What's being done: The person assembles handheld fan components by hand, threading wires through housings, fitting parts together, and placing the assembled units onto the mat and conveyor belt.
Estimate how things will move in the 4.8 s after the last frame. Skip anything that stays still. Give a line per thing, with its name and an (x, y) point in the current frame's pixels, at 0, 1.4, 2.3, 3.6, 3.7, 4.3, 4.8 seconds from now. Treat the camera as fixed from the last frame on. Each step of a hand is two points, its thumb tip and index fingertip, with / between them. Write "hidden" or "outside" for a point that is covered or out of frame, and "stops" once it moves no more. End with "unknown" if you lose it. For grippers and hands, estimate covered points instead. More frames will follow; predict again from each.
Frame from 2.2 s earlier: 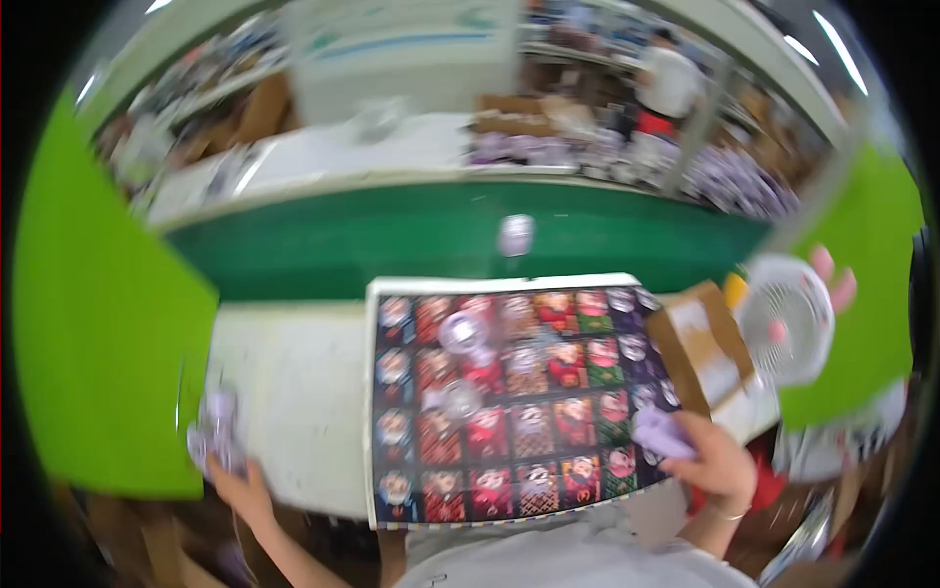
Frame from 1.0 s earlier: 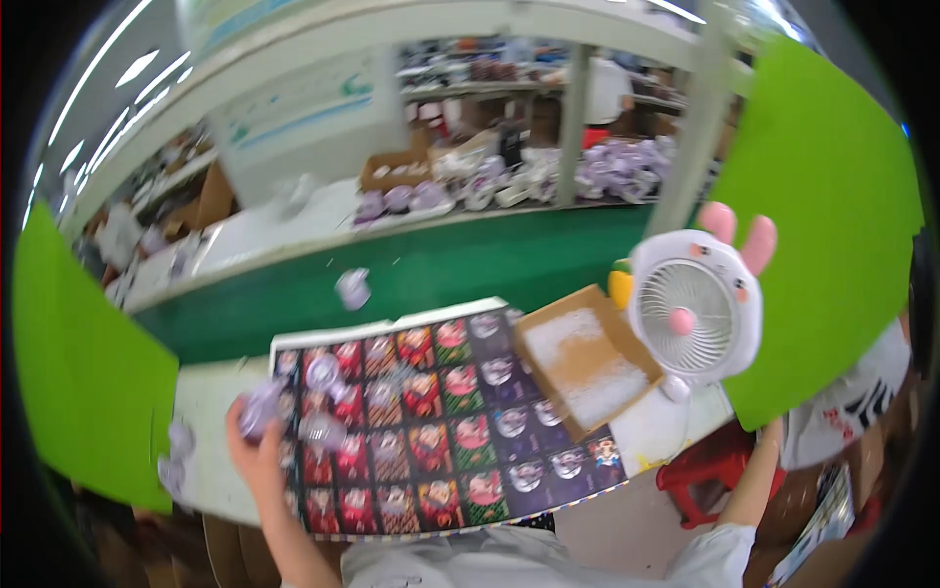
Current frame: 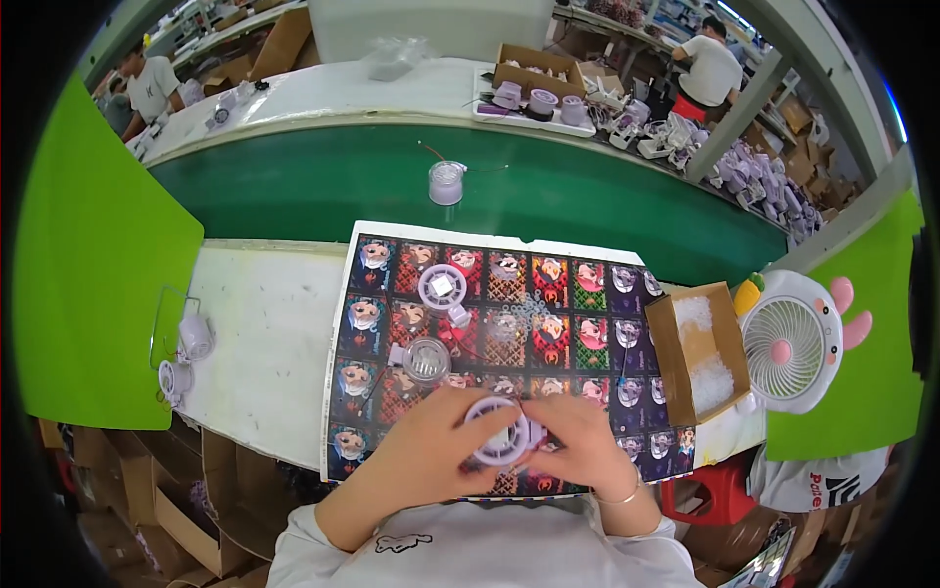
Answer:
lilac round fan housing: (496, 431) (464, 256) (464, 361) (506, 424) (489, 420) (468, 416) (440, 395)
small lilac hinge clip: (540, 437) (529, 183) stops
left hand: (492, 465)/(517, 414) (492, 301)/(456, 229) (471, 391)/(455, 326) (461, 409)/(515, 401) (437, 400)/(501, 393) (410, 411)/(457, 382) (384, 403)/(420, 357)
right hand: (514, 458)/(519, 405) (516, 268)/(529, 261) (583, 364)/(584, 355) (535, 439)/(539, 423) (543, 437)/(546, 423) (562, 408)/(558, 426) (544, 400)/(545, 352)

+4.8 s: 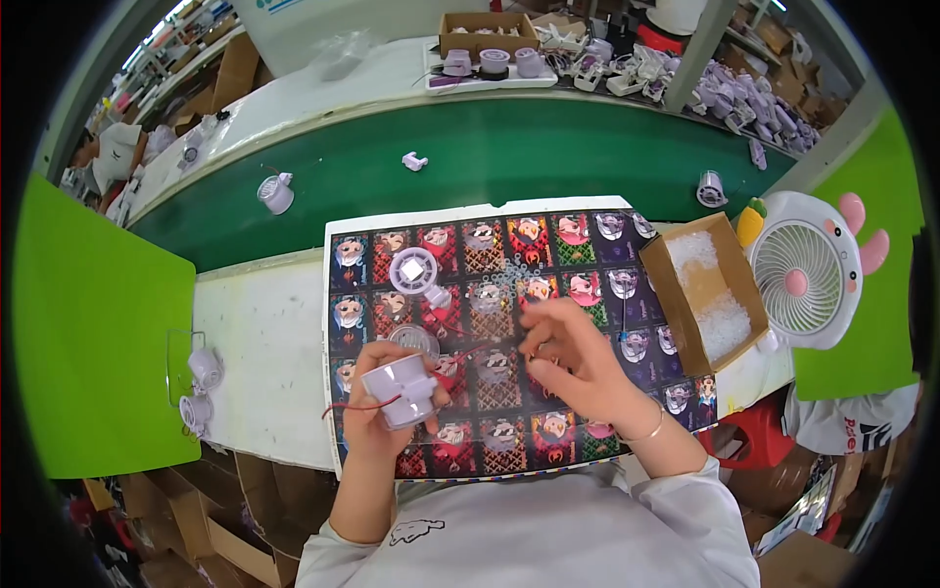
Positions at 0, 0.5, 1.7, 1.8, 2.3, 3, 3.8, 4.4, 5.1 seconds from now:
lilac round fan housing: (399, 391) (423, 385) (623, 373) (639, 370) stops
lilac round fan housing: (204, 366) (204, 366) (204, 366) (204, 366) (210, 359) (342, 157) (365, 173) (392, 288) (424, 370)
small lilac hinge clip: hidden hidden hidden hidden hidden (373, 187) (458, 168) (367, 168) (367, 168)
left hand: (362, 403)/(397, 350) (427, 410)/(421, 353) (215, 411)/(185, 413) (215, 409)/(181, 408) (232, 366)/(200, 338) (335, 149)/(337, 147) (360, 169)/(359, 154) (409, 313)/(373, 249) (446, 385)/(394, 335)
right hand: (532, 373)/(524, 323) (572, 303)/(561, 302) (534, 419)/(516, 387) (529, 428)/(515, 396) (520, 435)/(507, 407) (520, 343)/(515, 318) (443, 136)/(438, 148) (442, 301)/(454, 288) (502, 377)/(502, 367)

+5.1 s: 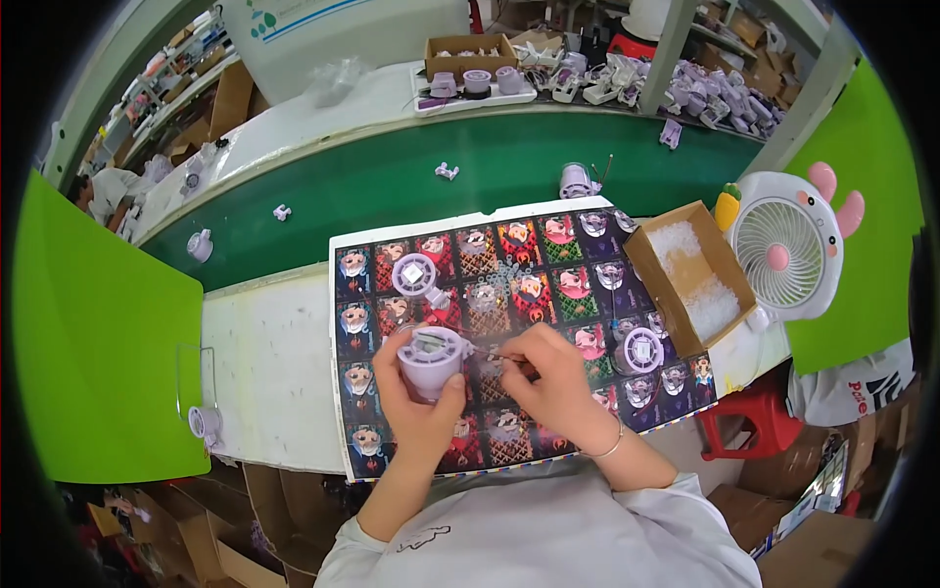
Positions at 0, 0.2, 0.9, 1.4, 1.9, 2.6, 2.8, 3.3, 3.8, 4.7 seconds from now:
lilac round fan housing: (433, 362) (394, 350) (368, 350) (425, 341) (461, 361) (406, 353) (386, 348) (463, 356) (635, 297) hidden
lilac round fan housing: (576, 182) (576, 182) (576, 182) (576, 182) (576, 182) (576, 182) (576, 182) (576, 182) (576, 182) (429, 205)
left hand: (455, 377)/(404, 331) (414, 363)/(368, 320) (369, 356)/(345, 323) (412, 354)/(405, 302) (446, 376)/(447, 317) (369, 356)/(402, 323) (348, 352)/(374, 316) (457, 373)/(431, 322) (235, 242)/(228, 235) (402, 270)/(405, 260)
right hand: (508, 366)/(507, 355) (519, 365)/(518, 355) (499, 385)/(500, 380) (521, 346)/(515, 336) (516, 364)/(504, 353) (519, 349)/(513, 354) (506, 357)/(508, 357) (483, 395)/(480, 320) (649, 306)/(655, 276) (440, 220)/(427, 184)

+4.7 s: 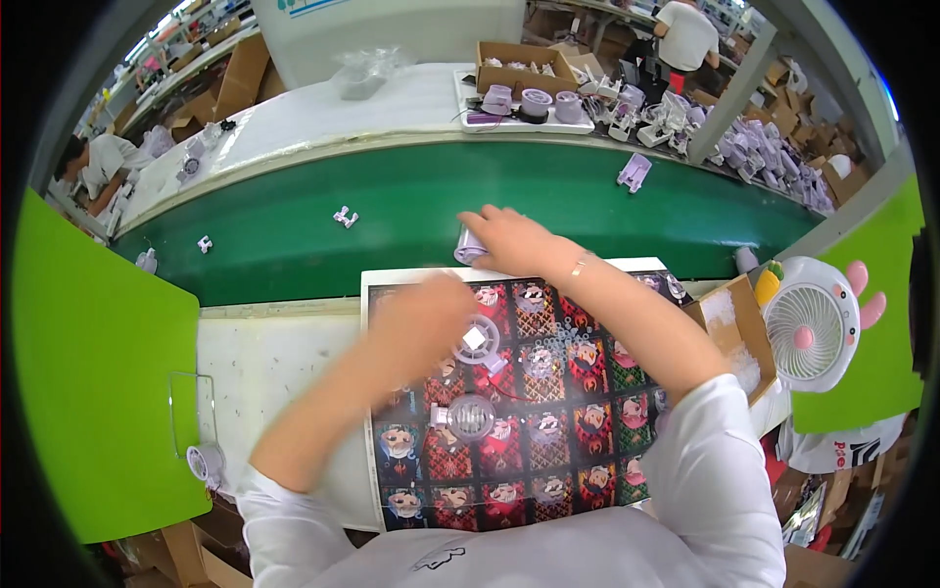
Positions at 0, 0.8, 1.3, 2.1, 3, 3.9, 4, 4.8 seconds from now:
lilac round fan housing: (204, 463) (203, 459) (202, 456) (553, 404) (453, 220) (521, 386) (522, 387) (512, 381)
lilac round fan housing: (473, 244) (436, 331) (387, 349) (378, 363) stops
small lilac hinge clip: hidden hidden hidden (606, 479) (584, 238) (522, 278) stops
left hand: (445, 322)/(449, 311) (223, 442)/(209, 424) (218, 451)/(185, 456) (520, 429)/(562, 378) (448, 213)/(446, 202) (556, 420)/(488, 361) (558, 422)/(490, 362) (544, 408)/(476, 357)
right hand: (481, 261)/(469, 217) (448, 362)/(435, 288) (391, 358)/(394, 330) (591, 468)/(601, 437) (580, 239)/(581, 218) (569, 402)/(582, 396) (571, 402)/(587, 396) (568, 402)/(575, 403)

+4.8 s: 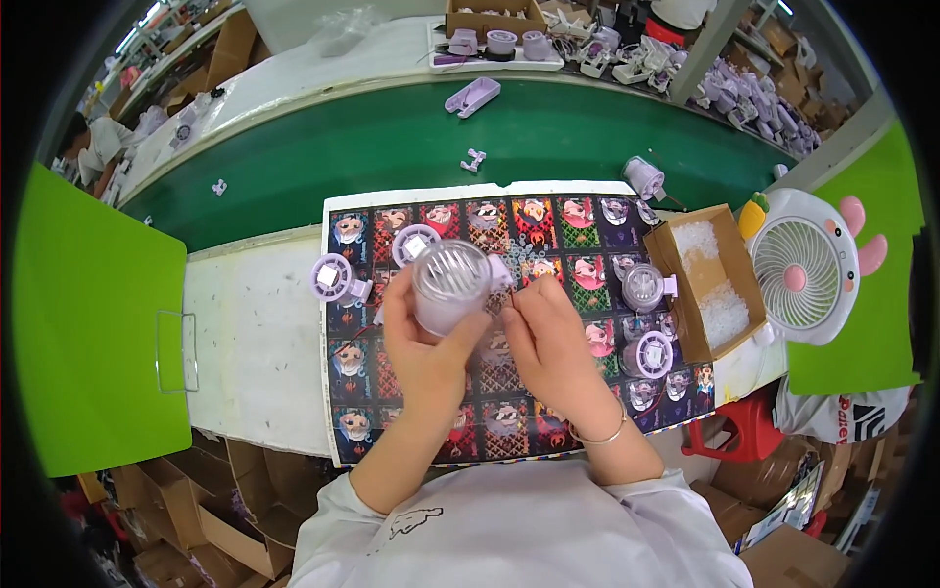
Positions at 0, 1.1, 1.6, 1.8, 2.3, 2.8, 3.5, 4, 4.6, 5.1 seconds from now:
lilac round fan housing: (451, 287) (446, 297) (462, 329) (458, 318) (478, 331) (434, 317) (308, 302) (230, 361) (217, 388) (251, 360)
lilac round fan housing: (643, 176) (643, 176) (643, 176) (643, 176) (643, 176) (643, 176) (643, 176) (564, 144) (344, 222) (351, 226)
left hand: (479, 313)/(415, 262) (423, 315)/(434, 263) (407, 323)/(461, 292) (411, 309)/(468, 291) (419, 315)/(493, 308) (370, 300)/(442, 288) (260, 308)/(303, 281) (198, 379)/(220, 340) (191, 404)/(206, 370) (222, 370)/(240, 347)
right hand: (511, 312)/(518, 314) (515, 321)/(514, 300) (528, 326)/(522, 317) (521, 334)/(513, 313) (519, 368)/(525, 356) (518, 390)/(527, 397) (551, 322)/(554, 297) (540, 164)/(559, 145) (345, 226)/(360, 213) (618, 328)/(667, 273)

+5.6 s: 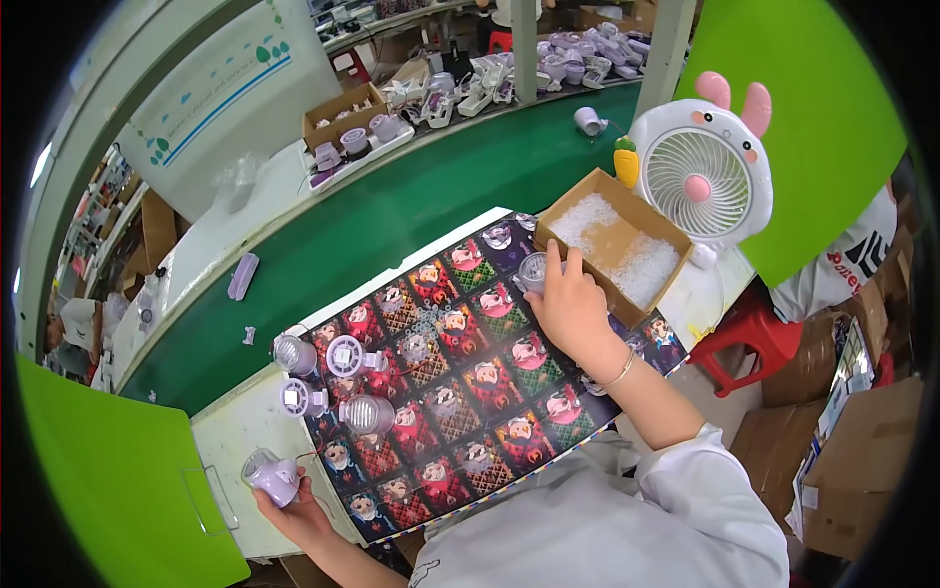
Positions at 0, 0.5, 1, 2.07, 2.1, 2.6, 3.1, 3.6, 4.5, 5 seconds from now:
lilac round fan housing: (595, 381) (698, 337) hidden hidden hidden hidden hidden hidden hidden hidden
lilac round fan housing: (538, 273) (708, 271) hidden hidden hidden hidden hidden hidden hidden hidden
lilac round fan housing: (272, 476) (279, 463) (352, 410) (414, 398) (420, 396) (614, 349) (624, 373) (620, 364) (689, 363) (819, 297)
left hand: (247, 490)/(259, 463) (256, 476)/(266, 451) (317, 422)/(327, 393) (395, 404)/(388, 380) (412, 403)/(393, 376) (631, 379)/(606, 313) (649, 398)/(613, 336) (644, 396)/(617, 327) (638, 350)/(643, 337) (386, 370)/(396, 361)
right hand: (535, 300)/(554, 248) (693, 306)/(729, 251) (800, 256)/(812, 255) (772, 208)/(779, 202) (772, 206)/(780, 200) (770, 225)/(774, 217) (770, 218)/(770, 210) (775, 240)/(774, 232) (682, 393)/(707, 331) (820, 296)/(822, 290)

